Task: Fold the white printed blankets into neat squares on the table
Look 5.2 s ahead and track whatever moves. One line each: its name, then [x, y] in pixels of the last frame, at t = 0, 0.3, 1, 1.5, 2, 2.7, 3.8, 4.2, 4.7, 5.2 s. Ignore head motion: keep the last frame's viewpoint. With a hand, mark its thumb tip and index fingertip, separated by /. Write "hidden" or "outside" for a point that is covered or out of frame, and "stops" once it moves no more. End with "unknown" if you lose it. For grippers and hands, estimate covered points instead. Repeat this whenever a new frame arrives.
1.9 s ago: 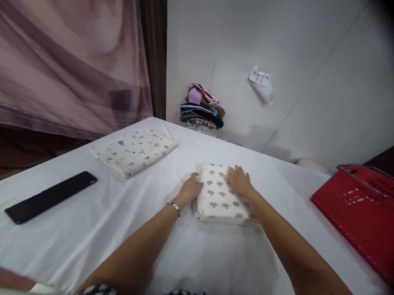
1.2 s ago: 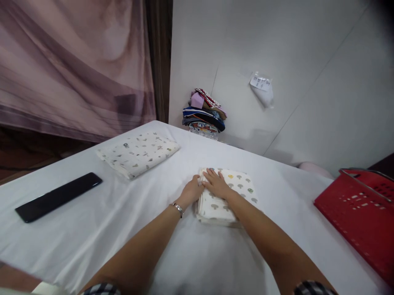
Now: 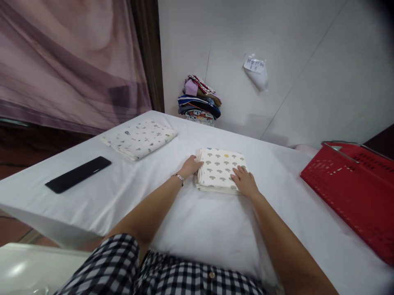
white mushroom-print blanket: [221, 170] [221, 170] [221, 170] [224, 169] [231, 174] [236, 176] [230, 173] [222, 162] [224, 165] [226, 170]
left hand: [203, 163]/[195, 157] [215, 171]/[212, 161] [203, 168]/[198, 163] [202, 167]/[193, 162] [211, 176]/[202, 167] [222, 166]/[217, 158] [217, 159]/[212, 156] [209, 155]/[202, 156] [211, 158]/[208, 162] [210, 172]/[206, 171]
right hand: [233, 175]/[233, 170] [233, 175]/[232, 170] [248, 171]/[249, 168] [246, 174]/[250, 171] [255, 176]/[259, 168] [261, 178]/[266, 173] [255, 165]/[261, 159] [243, 156]/[250, 153] unknown

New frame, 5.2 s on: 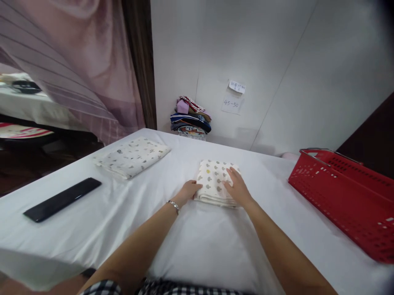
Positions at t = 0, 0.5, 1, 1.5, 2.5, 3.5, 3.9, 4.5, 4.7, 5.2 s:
left hand: [204, 184]/[200, 185] [203, 184]/[198, 182] [200, 179]/[200, 185] [200, 178]/[201, 185] [203, 190]/[199, 182] [215, 178]/[210, 169] unknown
right hand: [225, 182]/[226, 170] [208, 191]/[209, 181] [204, 199]/[203, 184] [204, 196]/[202, 184] [226, 178]/[229, 174] [224, 175]/[228, 170] [227, 172]/[231, 167] [237, 186]/[241, 178] [238, 188]/[244, 180] [239, 184]/[245, 180]

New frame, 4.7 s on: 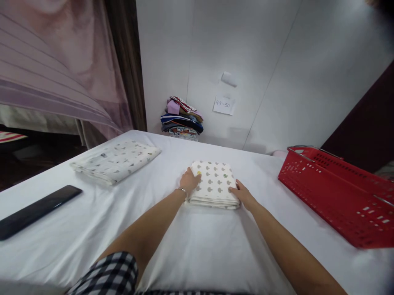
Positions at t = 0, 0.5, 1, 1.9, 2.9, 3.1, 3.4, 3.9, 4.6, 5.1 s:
left hand: [200, 175]/[192, 171] [200, 183]/[188, 175] [200, 193]/[190, 179] [195, 191]/[188, 182] [196, 181]/[189, 175] stops
right hand: [230, 188]/[236, 180] [231, 184]/[237, 179] [231, 193]/[237, 184] [223, 195]/[221, 186] [216, 188]/[216, 181] [211, 179]/[212, 172] [199, 172]/[201, 166] [211, 171]/[213, 166] [230, 179]/[236, 176] [226, 182]/[230, 185]

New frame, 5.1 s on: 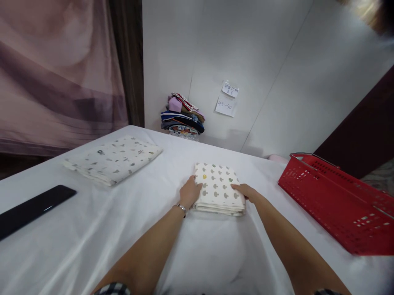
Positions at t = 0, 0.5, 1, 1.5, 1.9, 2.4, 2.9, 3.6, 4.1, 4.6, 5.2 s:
white mushroom-print blanket: [218, 187] [218, 186] [208, 183] [208, 184] [214, 185] [226, 194] [227, 190] stops
left hand: [201, 184]/[195, 177] [201, 184]/[195, 177] [190, 178]/[183, 170] [191, 176]/[183, 172] [199, 182]/[190, 178] [207, 196]/[205, 197] [196, 181]/[196, 173] [194, 180]/[198, 176] [215, 190]/[214, 182] stops
right hand: [231, 186]/[234, 189] [232, 184]/[231, 187] [222, 184]/[227, 179] [227, 189]/[232, 185] [233, 190]/[238, 183] [243, 188]/[241, 182] [211, 214]/[210, 194] [210, 214]/[209, 195] [209, 214]/[209, 195] [225, 174]/[226, 167] [223, 172]/[225, 166]

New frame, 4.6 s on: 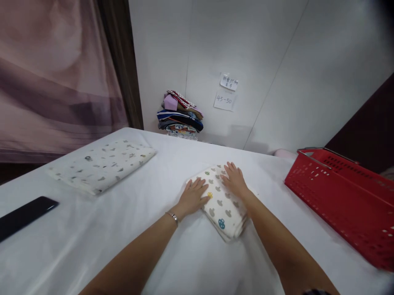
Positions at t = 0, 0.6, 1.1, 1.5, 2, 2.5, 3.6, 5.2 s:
left hand: [209, 197]/[209, 186] [209, 198]/[210, 186] [209, 198]/[210, 187] [209, 197]/[210, 186] [209, 196]/[209, 185] [198, 196]/[192, 189] [217, 203]/[211, 204] [211, 200]/[209, 202]
right hand: [222, 177]/[224, 168] [221, 174]/[224, 167] [213, 172]/[216, 166] [227, 182]/[229, 174] [245, 196]/[243, 188] [254, 194]/[255, 188] [248, 190]/[248, 192] [236, 180]/[239, 182]

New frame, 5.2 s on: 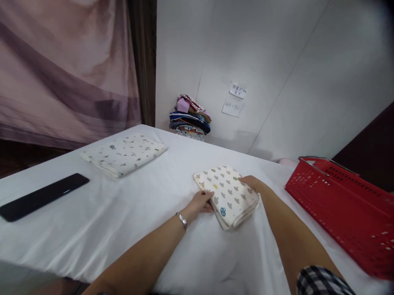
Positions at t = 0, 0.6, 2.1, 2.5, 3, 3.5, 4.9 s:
left hand: [215, 192]/[213, 195] [214, 191]/[212, 191] [217, 200]/[216, 198] [226, 208]/[225, 209] [234, 216]/[231, 217] [236, 222]/[231, 216] [230, 214]/[227, 217]
right hand: [238, 179]/[241, 182] [239, 178]/[239, 176] [236, 224]/[234, 218] [228, 232]/[226, 221] [227, 241]/[224, 219] [259, 204]/[258, 196] [255, 199]/[254, 189]

